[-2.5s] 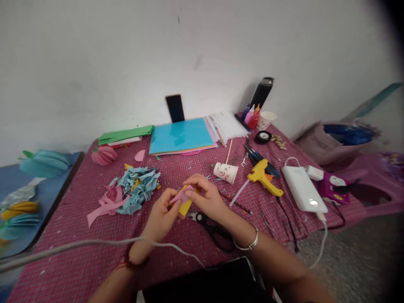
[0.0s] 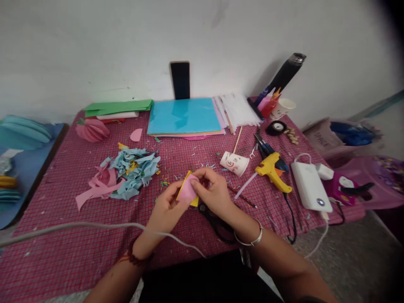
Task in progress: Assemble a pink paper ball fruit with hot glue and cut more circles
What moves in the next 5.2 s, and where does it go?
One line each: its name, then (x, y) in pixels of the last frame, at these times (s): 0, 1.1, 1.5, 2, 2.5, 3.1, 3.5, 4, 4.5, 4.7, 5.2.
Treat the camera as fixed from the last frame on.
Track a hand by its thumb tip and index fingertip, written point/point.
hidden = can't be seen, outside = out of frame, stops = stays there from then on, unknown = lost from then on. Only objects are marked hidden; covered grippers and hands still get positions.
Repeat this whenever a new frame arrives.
pink paper semicircle: (187, 190) (183, 188) (184, 189) (183, 189) (190, 195) (192, 192) (192, 193) (192, 191) (189, 190) (190, 195) (191, 200)
folded yellow paper: (191, 195) (187, 193) (188, 194) (188, 194) (193, 201) (196, 199) (197, 200) (196, 196) (195, 196) (194, 201) (195, 206)
left hand: (190, 197)/(192, 183) (183, 192)/(173, 179) (184, 193)/(182, 181) (181, 192)/(185, 182) (191, 200)/(192, 193) (188, 205)/(184, 193) (188, 207)/(183, 196) (186, 203)/(180, 191) (186, 201)/(182, 185) (177, 202)/(180, 198) (182, 215)/(178, 208)
right hand: (193, 181)/(191, 180) (191, 193)/(196, 189) (192, 189)/(198, 191) (189, 188)/(198, 192) (190, 183)/(195, 187) (195, 178)/(200, 183) (194, 179)/(199, 183) (197, 178)/(201, 182) (194, 180)/(197, 183) (194, 182)/(198, 186) (196, 185)/(198, 188)

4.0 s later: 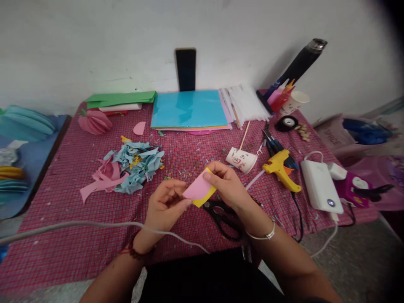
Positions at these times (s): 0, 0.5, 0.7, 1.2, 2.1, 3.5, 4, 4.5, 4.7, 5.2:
pink paper semicircle: (198, 188) (194, 187) (195, 192) (197, 197) (196, 187) (196, 193) (196, 189) (197, 189) (196, 189) (192, 197)
folded yellow paper: (202, 194) (200, 193) (200, 198) (200, 204) (200, 194) (198, 199) (198, 194) (200, 195) (199, 195) (198, 199)
left hand: (191, 200)/(185, 187) (191, 198)/(187, 182) (182, 199)/(185, 195) (188, 213)/(183, 205) (187, 198)/(183, 201) (192, 207)/(181, 212) (186, 196)/(188, 185) (185, 193)/(190, 194) (184, 193)/(184, 203) (193, 199)/(188, 203)
right hand: (203, 174)/(206, 179) (200, 176)/(203, 180) (200, 178)/(204, 183) (202, 182)/(204, 185) (204, 174)/(207, 180) (202, 178)/(205, 182) (203, 175)/(207, 182) (201, 178)/(205, 184) (199, 179)/(203, 185) (191, 195)/(196, 198)

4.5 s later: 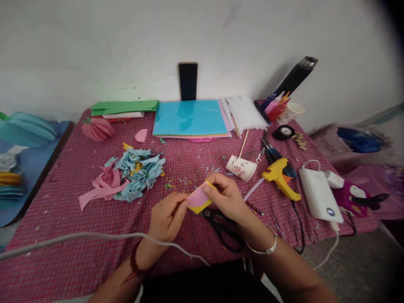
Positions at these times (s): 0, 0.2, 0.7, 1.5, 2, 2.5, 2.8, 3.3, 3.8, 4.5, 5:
pink paper semicircle: (198, 198) (197, 197) (193, 206) (188, 207) (165, 184) (113, 214) hidden (176, 139) (183, 139) stops
folded yellow paper: (201, 204) (199, 204) (198, 207) (194, 197) (168, 178) (109, 198) hidden (172, 123) (180, 126) stops
black-handled scissors: (220, 226) (220, 226) (220, 226) (220, 226) (214, 220) (242, 252) (235, 302) (233, 202) (232, 194) (236, 197) (230, 197)
left hand: (185, 202)/(191, 203) (185, 201)/(184, 212) (193, 207)/(189, 212) (196, 212)/(194, 205) (172, 187)/(167, 190) (123, 222)/(114, 214) unknown
right hand: (202, 186)/(206, 192) (200, 188)/(203, 194) (191, 203)/(197, 207) (191, 206)/(190, 206) (232, 237)/(221, 222) (222, 236)/(221, 210) (201, 287)/(194, 207) (214, 216)/(197, 172) (216, 210)/(198, 167) (223, 213)/(200, 168) (219, 213)/(196, 173)

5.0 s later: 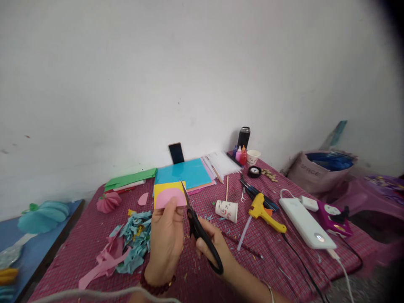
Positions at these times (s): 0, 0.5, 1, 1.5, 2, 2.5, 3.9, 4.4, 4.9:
pink paper semicircle: (170, 198) (167, 203) (166, 207) (164, 209) (168, 219) (176, 225) (174, 229) (173, 240) (175, 256)
folded yellow paper: (169, 190) (167, 194) (167, 197) (165, 199) (168, 207) (176, 213) (174, 215) (175, 225) (178, 238)
black-handled scissors: (199, 227) (201, 238) (205, 241) (205, 242) (204, 246) (206, 246) (203, 245) (210, 254) (213, 266)
left hand: (180, 198)/(172, 190) (178, 205)/(168, 194) (177, 208)/(166, 201) (175, 209)/(168, 199) (178, 220)/(175, 214) (185, 226)/(183, 220) (180, 230)/(181, 226) (177, 245)/(180, 241) (177, 266)/(181, 262)
right hand: (198, 244)/(186, 220) (198, 252)/(186, 225) (205, 260)/(192, 238) (209, 260)/(195, 245) (212, 266)/(201, 254) (210, 262)/(198, 249) (212, 261)/(200, 257) (216, 278)/(209, 267) (224, 294)/(212, 275)

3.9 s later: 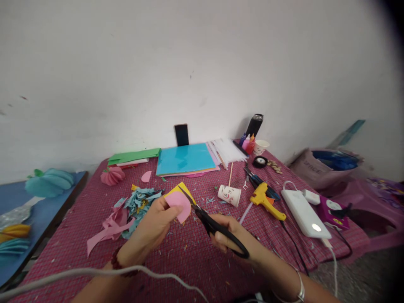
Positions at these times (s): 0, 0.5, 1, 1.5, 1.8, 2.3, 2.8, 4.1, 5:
pink paper semicircle: (179, 205) (178, 215) (180, 230) (190, 241) (189, 242) (187, 249) (184, 254) (156, 238) (169, 229)
folded yellow paper: (181, 193) (181, 202) (183, 214) (192, 224) (191, 225) (190, 230) (188, 234) hidden hidden
black-handled scissors: (211, 223) (216, 231) (219, 241) (219, 243) (220, 241) (223, 245) (222, 247) (210, 236) (204, 237)
left hand: (186, 207)/(186, 203) (183, 221)/(186, 217) (181, 238)/(185, 236) (191, 250)/(191, 250) (189, 251)/(190, 251) (184, 258)/(181, 258) (182, 263)/(183, 262) (157, 247)/(164, 236) (168, 242)/(172, 229)
right hand: (218, 237)/(204, 233) (219, 252)/(211, 242) (228, 267)/(215, 249) (224, 264)/(209, 247) (224, 264)/(208, 243) (226, 266)/(208, 244) (227, 269)/(208, 249) (218, 241)/(212, 228) (172, 238)/(172, 236)

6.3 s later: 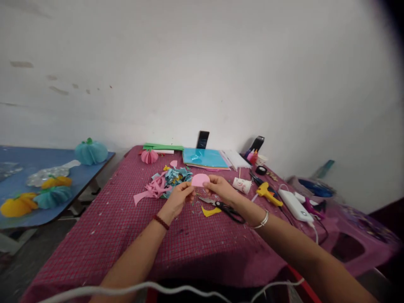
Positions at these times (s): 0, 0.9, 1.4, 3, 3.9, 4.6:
pink paper semicircle: (200, 180) (189, 194) (193, 171) (209, 178) (204, 175) (209, 175)
left hand: (196, 185)/(193, 188) (183, 195)/(181, 206) (189, 173)/(189, 174) (216, 184)/(211, 177) (211, 179)/(206, 176) (214, 181)/(211, 177)
right hand: (202, 182)/(205, 184) (196, 184)/(196, 193) (209, 173)/(207, 178) (214, 178)/(212, 175) (214, 175)/(213, 177) (212, 178)/(214, 181)

